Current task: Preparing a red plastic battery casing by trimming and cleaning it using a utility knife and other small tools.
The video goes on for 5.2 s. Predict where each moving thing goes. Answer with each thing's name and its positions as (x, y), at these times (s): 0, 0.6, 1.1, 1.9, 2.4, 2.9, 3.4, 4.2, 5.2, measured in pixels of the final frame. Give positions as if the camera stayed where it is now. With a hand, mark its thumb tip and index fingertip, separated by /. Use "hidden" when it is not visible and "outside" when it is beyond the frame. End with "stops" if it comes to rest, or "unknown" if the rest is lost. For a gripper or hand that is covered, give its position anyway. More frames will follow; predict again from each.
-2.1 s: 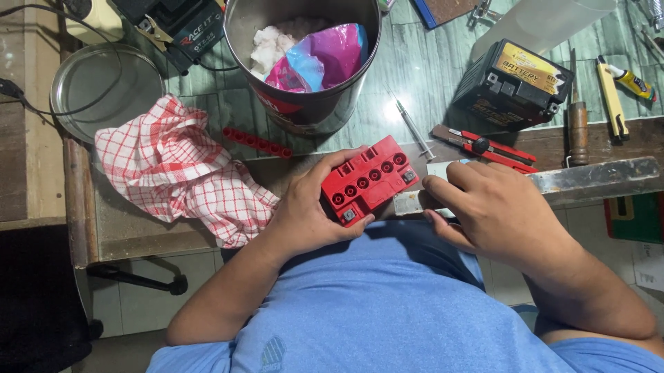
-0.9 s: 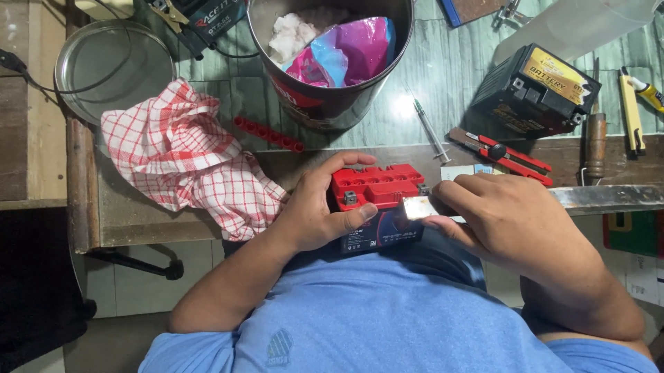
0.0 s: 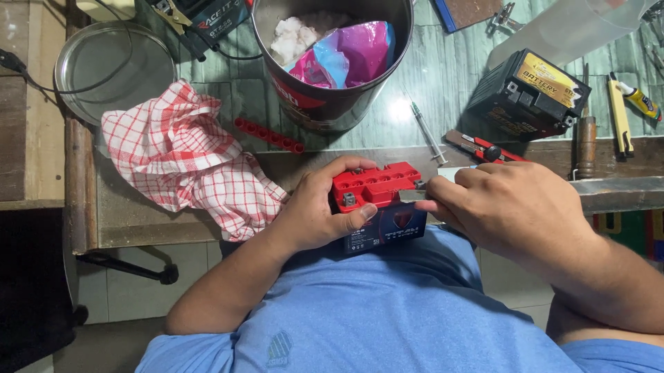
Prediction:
long flat metal blade: (576, 195) (554, 169) (551, 189) (561, 179) (542, 202) (551, 184) (554, 181) (547, 189) (571, 182)
left hand: (373, 213)/(375, 170) (373, 213)/(376, 168) (374, 208)/(375, 168) (376, 220)/(380, 166) (375, 208)/(374, 157) (375, 207)/(374, 157) (376, 214)/(376, 159) (377, 209)/(377, 156) (381, 222)/(382, 160)
right hand: (421, 211)/(455, 194) (420, 203)/(440, 181) (432, 193)/(446, 190) (456, 189)/(453, 189) (438, 178)/(440, 183) (434, 191)/(444, 183) (446, 192)/(446, 185) (438, 175)/(439, 173) (466, 186)/(454, 185)

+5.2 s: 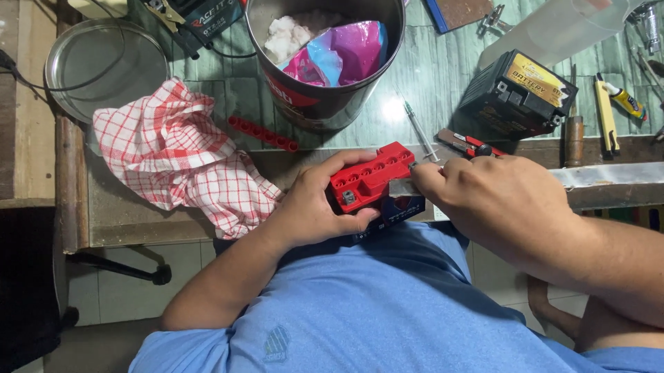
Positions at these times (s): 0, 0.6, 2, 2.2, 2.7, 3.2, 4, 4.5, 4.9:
red-topped battery casing: (375, 186) (377, 190) (377, 184) (378, 184) (373, 175) (373, 173) stops
long flat metal blade: (558, 178) (545, 195) (539, 206) (542, 203) (433, 236) (440, 228) (422, 215) (494, 173) (493, 175)
left hand: (374, 219)/(375, 157) (377, 220)/(377, 158) (379, 226)/(371, 158) (378, 228)/(370, 158) (382, 211)/(357, 146) (383, 210)/(352, 145) (380, 207)/(350, 142) (379, 209)/(352, 137) (377, 208)/(352, 137)
right hand: (458, 182)/(446, 182) (426, 188)/(436, 182) (414, 226)/(437, 208) (415, 229)/(440, 213) (406, 234)/(411, 190) (405, 236)/(400, 184) (407, 196)/(411, 186) (402, 197)/(399, 191) (400, 204)/(397, 194)

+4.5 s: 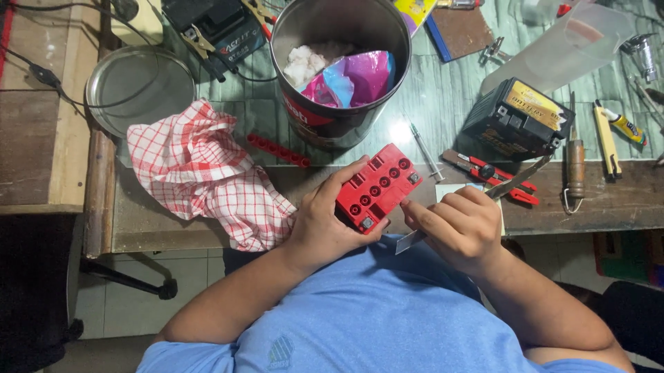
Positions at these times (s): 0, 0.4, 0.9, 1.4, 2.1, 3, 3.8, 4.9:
red-topped battery casing: (379, 189) (378, 189) (378, 189) (379, 189) (378, 189) (377, 187) (372, 217) (267, 174)
long flat metal blade: (496, 192) (496, 195) (455, 244) (491, 226) (640, 98) (520, 136) (502, 191) (466, 181)
left hand: (387, 224)/(364, 156) (385, 223)/(364, 157) (387, 223)/(364, 155) (388, 225)/(364, 162) (388, 226)/(363, 161) (385, 226)/(361, 159) (357, 251)/(376, 184) (268, 211)/(251, 146)
right hand: (409, 213)/(406, 208) (407, 219)/(404, 210) (441, 217)/(439, 206) (483, 178)/(481, 186) (651, 70)/(653, 65) (502, 157)/(515, 126) (424, 172)/(424, 128) (362, 188)/(353, 168)

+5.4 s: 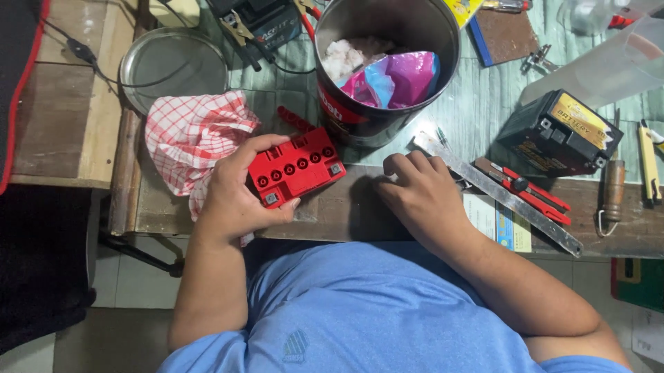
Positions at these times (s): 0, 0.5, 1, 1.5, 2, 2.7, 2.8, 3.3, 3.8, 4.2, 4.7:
red-topped battery casing: (297, 169) (296, 168) (294, 168) (296, 169) (307, 172) (376, 194) stops
long flat metal blade: (498, 194) (498, 194) (498, 194) (453, 160) (449, 162) (441, 239) (443, 239) stops
left hand: (293, 209)/(283, 140) (295, 209)/(284, 142) (297, 205)/(282, 142) (295, 206)/(283, 135) (307, 211)/(294, 143) (368, 230)/(373, 164) stops
right hand: (377, 187)/(382, 185) (382, 190)/(391, 186) (452, 21)/(443, 3) (449, 168)/(448, 138) (444, 177)/(441, 147) (427, 249)/(407, 218) (430, 248)/(410, 219) (436, 249)/(413, 217) (432, 248)/(415, 218) (433, 249)/(418, 219) (428, 250)/(412, 219)

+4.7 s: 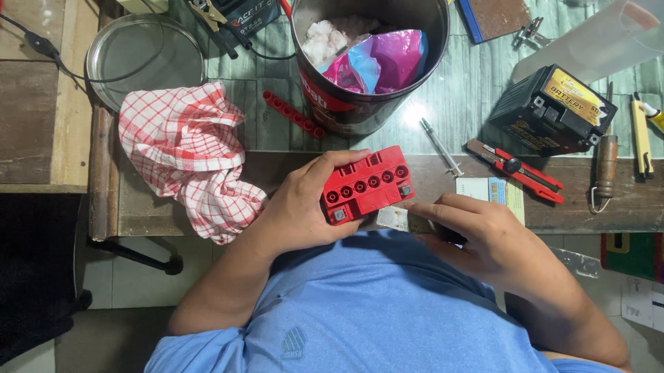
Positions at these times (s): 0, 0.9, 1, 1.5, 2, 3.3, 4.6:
long flat metal blade: (441, 230) (482, 267) (483, 267) (453, 250) (484, 274) (486, 282) (490, 277)
left hand: (364, 221)/(361, 154) (360, 200)/(379, 146) (369, 197)/(385, 148) (371, 193)/(387, 151) (370, 188)/(386, 151) (370, 187)/(385, 150) (376, 193)/(387, 149)
right hand: (423, 239)/(405, 208) (407, 229)/(415, 260) (406, 226)/(417, 261) (403, 230)/(419, 261) (400, 231)/(408, 261) (403, 232)/(405, 264) (397, 230)/(401, 256)

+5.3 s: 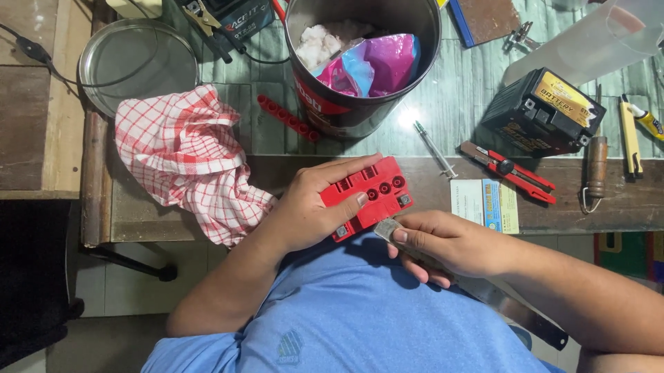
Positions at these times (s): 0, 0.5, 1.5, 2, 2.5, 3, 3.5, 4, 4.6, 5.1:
red-topped battery casing: (368, 197) (369, 196) (372, 197) (372, 196) (373, 195) (379, 202) stops
long flat metal blade: (473, 285) (480, 286) (472, 283) (479, 279) (435, 218) (428, 214) (421, 215) (420, 215) (572, 241) (430, 215)
left hand: (366, 194)/(380, 153) (367, 199)/(381, 151) (372, 200)/(384, 151) (372, 199)/(383, 153) (376, 200)/(376, 151) (383, 252)/(386, 155) (387, 249)/(383, 158) stops
right hand: (394, 232)/(396, 264) (387, 226)/(394, 258) (396, 227)/(405, 257) (393, 232)/(401, 262) (441, 224)/(451, 245) (429, 230)/(448, 227) (426, 234)/(451, 229) (427, 232)/(454, 230) (452, 243)/(452, 221) (434, 228)/(458, 222)

